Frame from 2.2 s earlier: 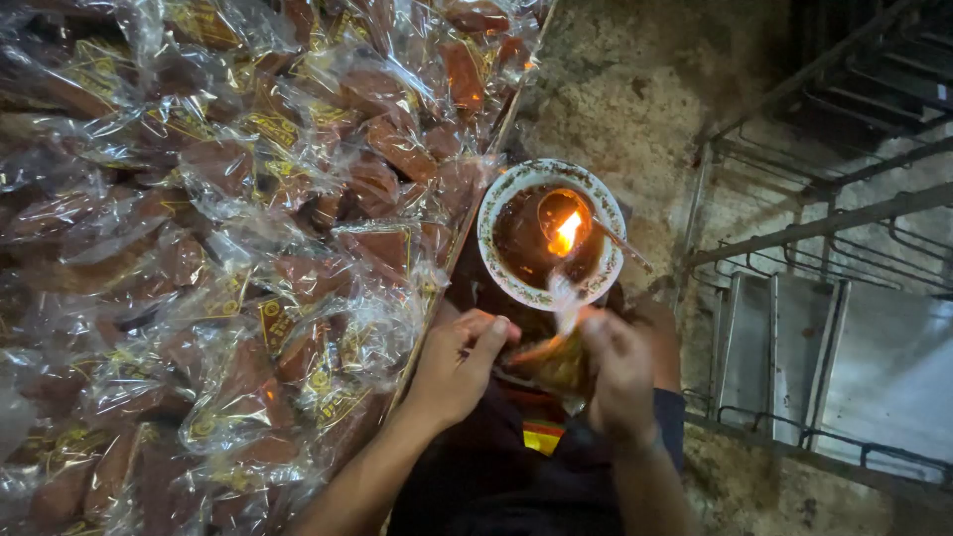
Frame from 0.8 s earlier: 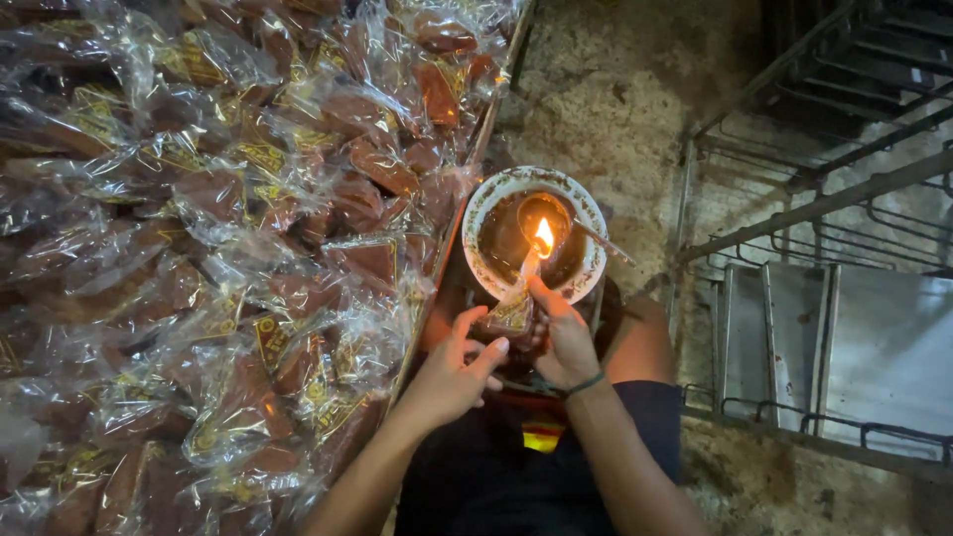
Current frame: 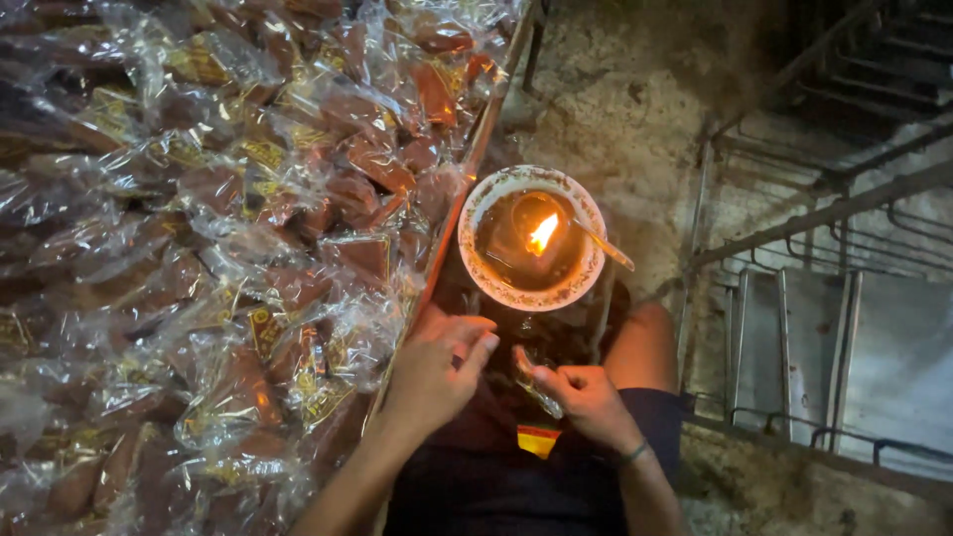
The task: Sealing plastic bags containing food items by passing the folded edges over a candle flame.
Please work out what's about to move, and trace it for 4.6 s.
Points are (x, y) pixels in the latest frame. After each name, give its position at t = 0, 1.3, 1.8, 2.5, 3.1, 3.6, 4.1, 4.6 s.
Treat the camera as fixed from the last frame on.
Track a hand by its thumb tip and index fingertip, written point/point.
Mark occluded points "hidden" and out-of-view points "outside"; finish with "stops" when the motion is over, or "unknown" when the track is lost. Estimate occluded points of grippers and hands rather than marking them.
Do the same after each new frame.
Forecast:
brown snack in clear plastic bag: hidden hidden (235, 268) (559, 396) (578, 420) (569, 396) (580, 410) (563, 397)
left hand: (493, 339)/(493, 329) (273, 195)/(282, 215) (276, 264)/(212, 239) (547, 407)/(532, 356) (552, 390)/(581, 397) (536, 375)/(532, 388) (559, 388)/(560, 400) (567, 393)/(569, 369)
right hand: (536, 371)/(572, 399) (535, 376)/(533, 373) (545, 375)/(540, 369) (593, 399)/(567, 360) (612, 407)/(616, 419) (617, 423)/(611, 430) (608, 399)/(563, 381) (620, 396)/(574, 389)

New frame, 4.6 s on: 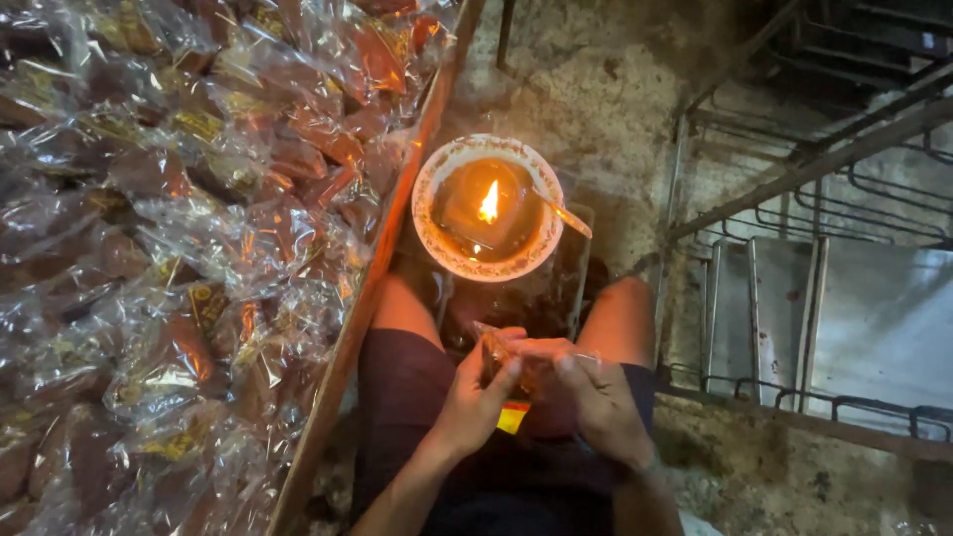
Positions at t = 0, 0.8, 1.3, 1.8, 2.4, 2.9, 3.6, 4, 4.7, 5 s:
brown snack in clear plastic bag: (509, 362) (496, 355) (509, 362) (495, 358) (496, 359) (492, 371) (467, 379) (486, 350) (499, 293) (496, 266)
left hand: (515, 358)/(521, 336) (456, 324)/(475, 336) (481, 329)/(490, 358) (459, 329)/(470, 347) (462, 329)/(476, 346) (469, 335)/(483, 356) (433, 326)/(451, 327) (458, 328)/(468, 311) (474, 298)/(479, 316) (457, 295)/(497, 319)
right hand: (559, 356)/(516, 352) (536, 377)/(523, 374) (570, 341)/(579, 353) (536, 356)/(539, 319) (521, 367)/(514, 343) (513, 367)/(507, 360) (480, 379)/(498, 403) (493, 343)/(484, 350) (501, 271)/(512, 298) (507, 231)/(501, 248)

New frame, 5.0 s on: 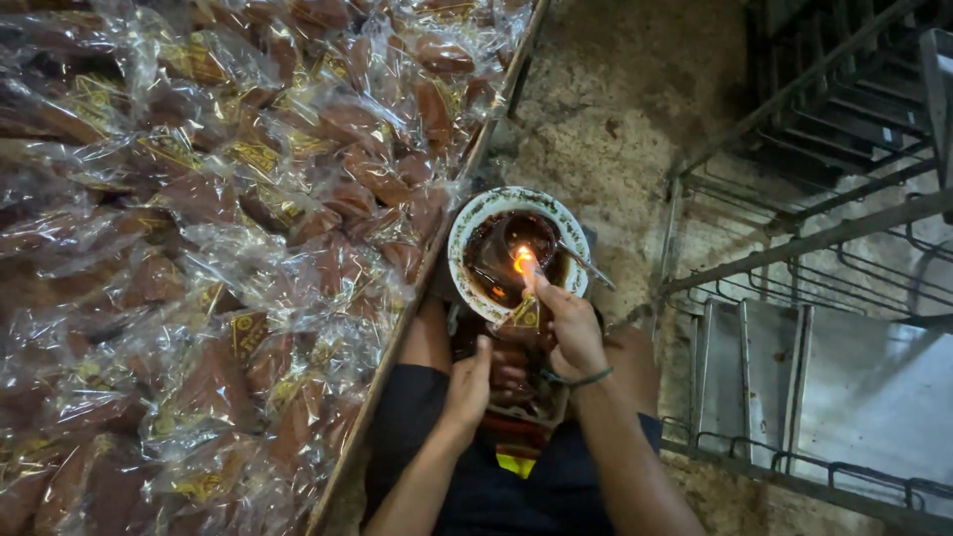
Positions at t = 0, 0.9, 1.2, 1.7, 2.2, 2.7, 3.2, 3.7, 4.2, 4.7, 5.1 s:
brown snack in clear plastic bag: (526, 314) (536, 387) (521, 392) hidden hidden hidden hidden hidden hidden hidden hidden
brown snack in clear plastic bag: hidden hidden hidden hidden (187, 388) (547, 390) (543, 393) (562, 391) (547, 423) (651, 470) (567, 433)
left hand: (483, 339)/(519, 365) (511, 369)/(520, 365) (452, 380)/(457, 394) (227, 328)/(177, 304) (217, 380)/(181, 355) (530, 401)/(543, 364) (549, 405)/(539, 363) (532, 401)/(542, 379) (529, 400)/(532, 403) (440, 366)/(472, 352) (464, 382)/(492, 385)
right hand: (539, 281)/(532, 297) (544, 370)/(535, 395) (525, 381)/(552, 410) (538, 390)/(537, 385) (530, 388)/(526, 382) (524, 432)/(524, 382) (552, 476)/(552, 411) (556, 433)/(601, 359) (572, 444)/(562, 413) (668, 487)/(665, 495) (569, 411)/(549, 419)

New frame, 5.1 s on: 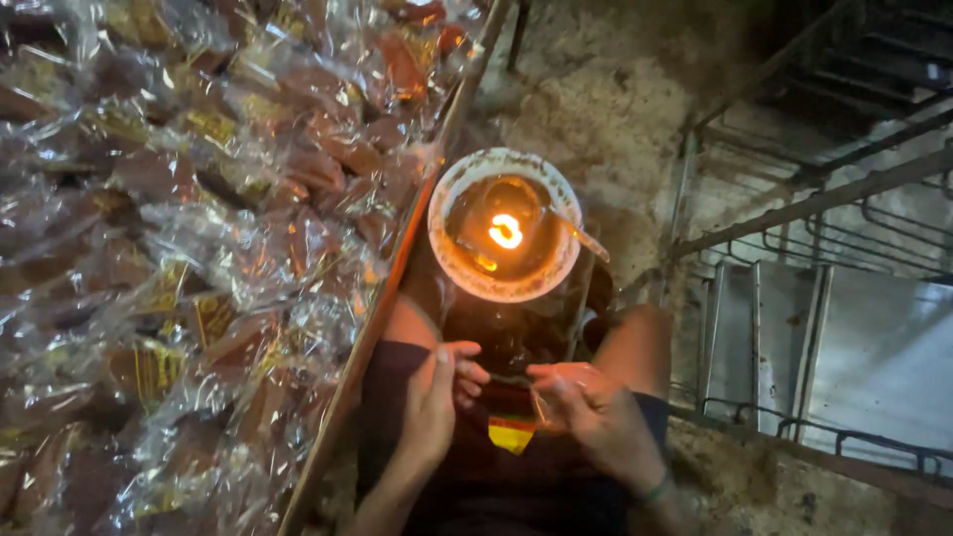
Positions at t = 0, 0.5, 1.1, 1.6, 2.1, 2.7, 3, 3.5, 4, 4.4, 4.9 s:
brown snack in clear plastic bag: (548, 402) (523, 373) (488, 365) (490, 370) (491, 376) (496, 372) (499, 381) (499, 382) (494, 373) (496, 384) (519, 385)
left hand: (442, 350)/(475, 352) (504, 380)/(511, 355) (466, 348)/(476, 356) (456, 341)/(483, 371) (463, 340)/(483, 372) (461, 341)/(477, 366) (483, 349)/(504, 387) (467, 342)/(487, 376) (450, 336)/(474, 368) (463, 348)/(479, 375) (527, 379)/(538, 381)
right hand: (550, 380)/(531, 387) (590, 368)/(541, 370) (537, 401)/(527, 412) (531, 397)/(519, 380) (533, 396)/(522, 375) (588, 377)/(590, 371) (544, 389)/(554, 365) (536, 390)/(560, 343) (575, 378)/(578, 356) (500, 405)/(488, 379) (522, 399)/(533, 418)

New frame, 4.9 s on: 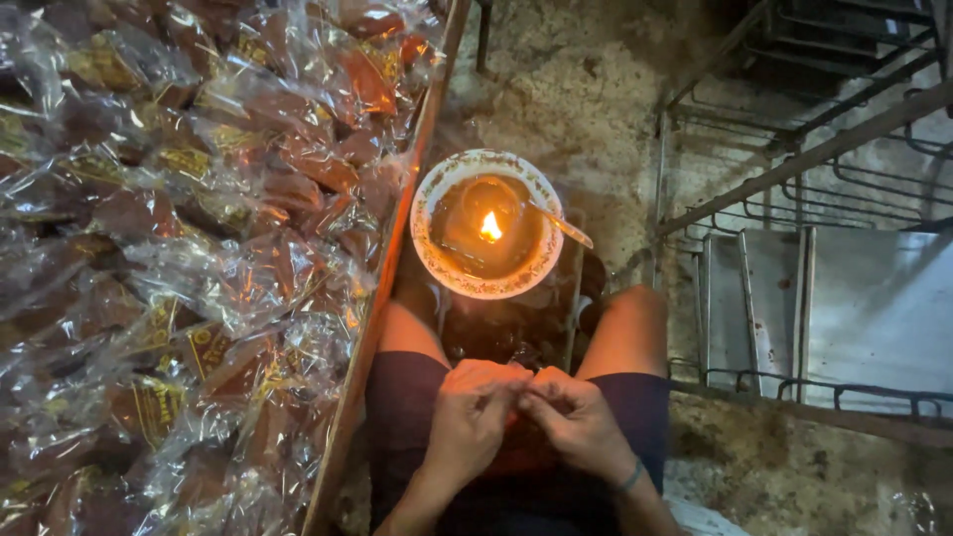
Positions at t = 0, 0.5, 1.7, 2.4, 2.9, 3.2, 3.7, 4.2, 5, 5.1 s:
brown snack in clear plastic bag: (514, 387) (508, 395) (509, 401) (487, 399) (485, 307) (476, 331) (493, 367) (490, 380) (535, 390) (527, 403)
left hand: (520, 380)/(531, 381) (479, 355)/(498, 354) (476, 348)/(488, 361) (453, 332)/(462, 339) (455, 336)/(465, 341) (435, 333)/(442, 322) (490, 366)/(483, 385) (460, 347)/(463, 368) (370, 329)/(360, 323) (318, 310)/(291, 307)
right hand: (520, 400)/(532, 418) (518, 387)/(511, 402) (529, 380)/(535, 383) (491, 414)/(487, 406) (496, 310)/(493, 304) (486, 332)/(488, 318) (507, 378)/(520, 367) (506, 391)/(505, 389) (550, 398)/(554, 386) (541, 409)/(547, 396)

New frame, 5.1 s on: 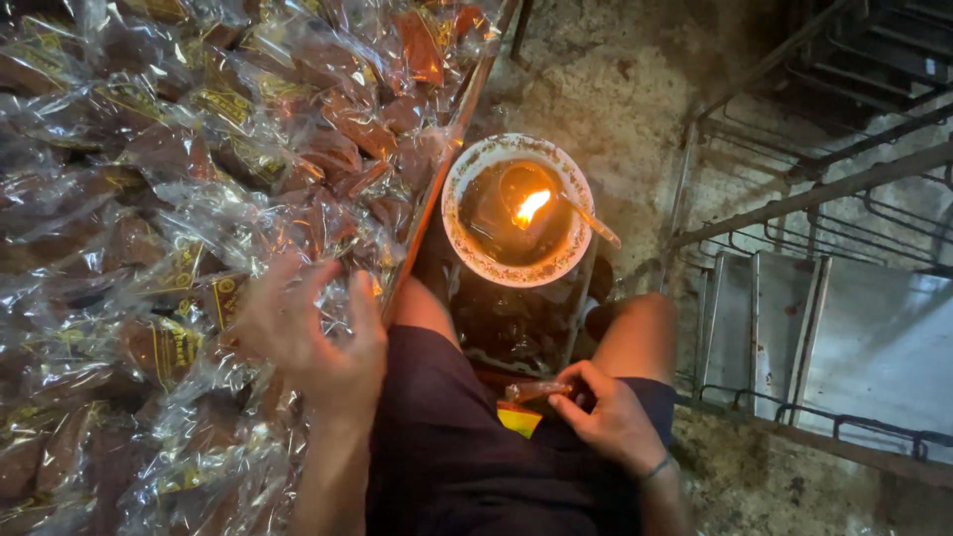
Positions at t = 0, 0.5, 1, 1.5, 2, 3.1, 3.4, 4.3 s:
empty clear plastic bag: hidden (339, 239) (373, 221) (390, 268) (534, 345) (562, 360) (559, 382) (522, 345)
left hand: (356, 273)/(332, 266) (332, 270)/(325, 273) (379, 238)/(359, 204) (366, 284)/(369, 293) (500, 368)/(488, 313) (543, 391)/(545, 365) (550, 406)/(552, 404) (511, 339)/(526, 368)
right hand: (553, 401)/(560, 389) (534, 404)/(540, 395) (539, 380)/(542, 378) (544, 370)/(543, 357) (572, 369)/(558, 364) (549, 374)/(559, 336) (563, 360)/(570, 362) (552, 356)/(557, 349)

